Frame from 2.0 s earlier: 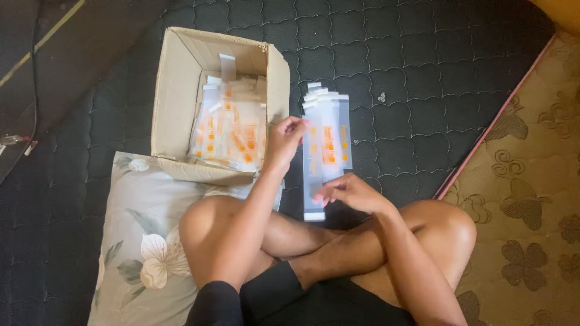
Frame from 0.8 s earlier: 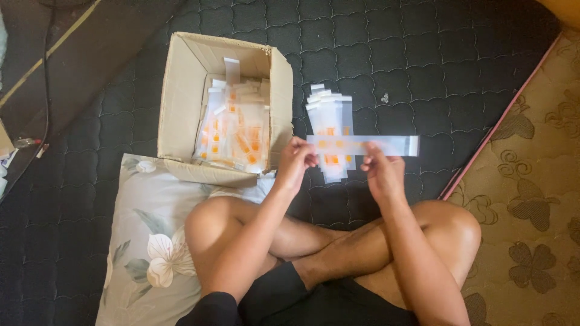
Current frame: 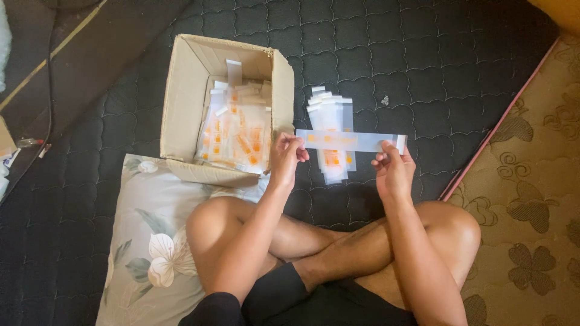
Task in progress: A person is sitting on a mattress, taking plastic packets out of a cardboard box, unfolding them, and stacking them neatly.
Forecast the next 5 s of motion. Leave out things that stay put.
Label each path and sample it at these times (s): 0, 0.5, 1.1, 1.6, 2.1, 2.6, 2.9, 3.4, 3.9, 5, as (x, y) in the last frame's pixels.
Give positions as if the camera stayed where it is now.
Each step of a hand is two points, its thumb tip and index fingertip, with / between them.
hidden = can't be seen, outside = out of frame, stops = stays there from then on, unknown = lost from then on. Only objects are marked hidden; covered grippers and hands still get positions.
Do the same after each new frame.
clear plastic packet with orange print: (351, 141) (350, 142) (370, 146) (342, 179) (325, 161) (320, 161) (319, 160) (319, 160) (325, 136) (337, 144)
left hand: (301, 141)/(299, 140) (301, 140)/(299, 140) (315, 155)/(314, 155) (331, 162)/(333, 160) (313, 129)/(313, 130) (315, 126)/(315, 127) (314, 126)/(314, 127) (313, 126)/(313, 128) (288, 127)/(285, 124) (294, 143)/(291, 144)
right hand: (384, 144)/(386, 141) (383, 143)/(386, 142) (403, 142)/(406, 140) (339, 160)/(343, 154) (321, 181)/(321, 179) (313, 200)/(310, 196) (313, 204)/(309, 197) (314, 205)/(309, 195) (358, 155)/(359, 151) (374, 142)/(377, 140)

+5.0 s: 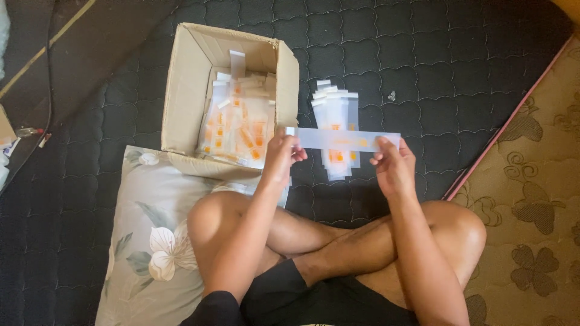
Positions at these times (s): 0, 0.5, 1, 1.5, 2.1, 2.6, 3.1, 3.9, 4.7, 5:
clear plastic packet with orange print: (343, 140) (338, 136) (338, 134) (342, 130) (361, 157) (340, 168) (325, 161) (324, 162) (341, 158) (352, 164)
left hand: (299, 139)/(296, 139) (294, 136)/(293, 135) (294, 135)/(293, 134) (295, 132)/(294, 130) (312, 181)/(318, 171) (335, 152)/(337, 151) (317, 127)/(318, 128) (317, 128)/(318, 129) (325, 142)/(324, 145) (339, 171)/(334, 174)
right hand: (381, 140)/(384, 138) (391, 138)/(391, 138) (391, 141)/(392, 137) (395, 138)/(397, 135) (396, 139)/(399, 135) (345, 155)/(352, 139) (330, 190)/(328, 181) (326, 195)/(324, 193) (353, 166)/(354, 161) (356, 160)/(354, 156)

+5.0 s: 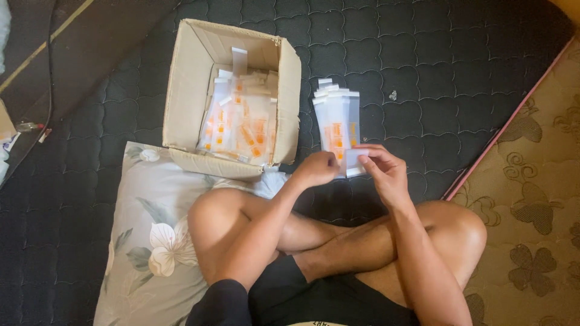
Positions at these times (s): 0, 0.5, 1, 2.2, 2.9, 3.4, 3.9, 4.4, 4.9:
clear plastic packet with orange print: (353, 162) (346, 155) (325, 157) (323, 158) (330, 140) (328, 141) (333, 131) stops
left hand: (340, 169)/(335, 172) (343, 151)/(340, 148) (323, 130)/(321, 132) (322, 131)/(320, 134) (324, 114)/(323, 115) (334, 121)/(327, 117) (341, 125)/(346, 123) (236, 108)/(238, 107) (239, 134)/(241, 137)
right hand: (358, 158)/(356, 154) (355, 155)/(347, 150) (331, 182)/(324, 184) (330, 200)/(323, 204) (332, 170)/(329, 172) (337, 168)/(332, 159) (336, 167)/(340, 156) (261, 158)/(257, 150) (257, 128)/(260, 124)

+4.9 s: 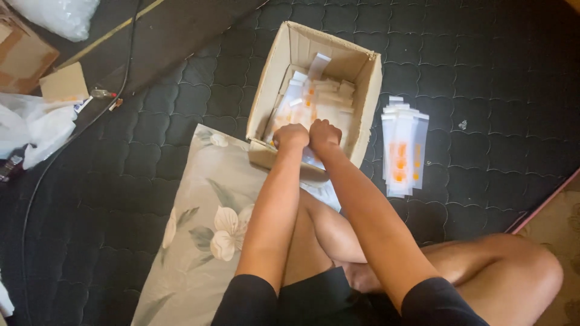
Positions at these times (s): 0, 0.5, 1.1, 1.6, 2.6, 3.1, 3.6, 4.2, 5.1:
clear plastic packet with orange print: (306, 128) (310, 122) (360, 141) (409, 186) (414, 167) (415, 164) (415, 164) (438, 191) (403, 185)
left hand: (300, 136)/(298, 139) (307, 115)/(294, 114) (341, 113)/(339, 109) (409, 173)/(409, 166) (378, 147)/(374, 158) (375, 144)/(372, 154) (373, 145)/(372, 151) (403, 210)/(401, 199) (407, 146)/(406, 147)
right hand: (316, 133)/(318, 130) (311, 135)/(313, 126) (373, 147)/(368, 132) (405, 181)/(403, 177) (461, 176)/(460, 172) (459, 176)/(460, 173) (460, 175)/(460, 172) (468, 170)/(471, 166) (401, 189)/(404, 181)

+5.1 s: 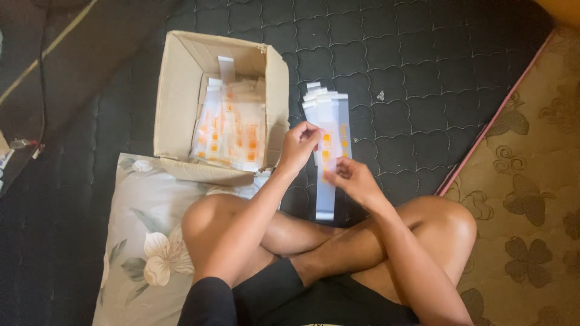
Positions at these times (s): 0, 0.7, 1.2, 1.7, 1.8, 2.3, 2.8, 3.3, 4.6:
clear plastic packet with orange print: (326, 170) (319, 170) (319, 171) (320, 156) (320, 145) (362, 151) (359, 156) (347, 142) (349, 143)
left hand: (321, 132)/(321, 133) (313, 129)/(313, 129) (314, 129)/(315, 129) (298, 119)/(298, 118) (288, 120)/(288, 119) (323, 159)/(320, 156) (317, 159)/(316, 157) (293, 148)/(293, 147) (292, 146)/(293, 144)
right hand: (325, 175)/(327, 167) (322, 200)/(320, 192) (321, 201)/(320, 193) (338, 186)/(337, 180) (350, 172)/(351, 165) (352, 160)/(356, 160) (343, 157)/(345, 159) (380, 145)/(383, 143) (381, 149)/(385, 148)

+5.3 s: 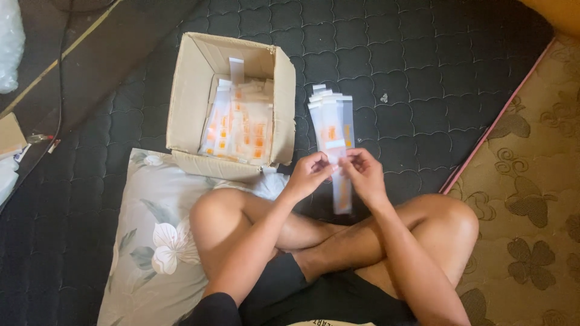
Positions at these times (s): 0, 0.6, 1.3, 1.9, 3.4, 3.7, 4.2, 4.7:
clear plastic packet with orange print: (340, 177) (330, 153) (325, 151) (324, 153) (340, 161) (331, 170) (320, 165) (320, 166)
left hand: (336, 169)/(334, 168) (325, 126)/(325, 126) (320, 125)/(320, 125) (320, 128)/(320, 128) (335, 144)/(338, 144) (332, 140)/(331, 141) (316, 129)/(317, 129) (319, 127)/(319, 129)
right hand: (342, 161)/(345, 153) (329, 187)/(331, 179) (325, 196)/(327, 185) (321, 199)/(322, 189) (350, 156)/(344, 149) (339, 162)/(335, 154) (325, 197)/(318, 198) (323, 201)/(318, 203)

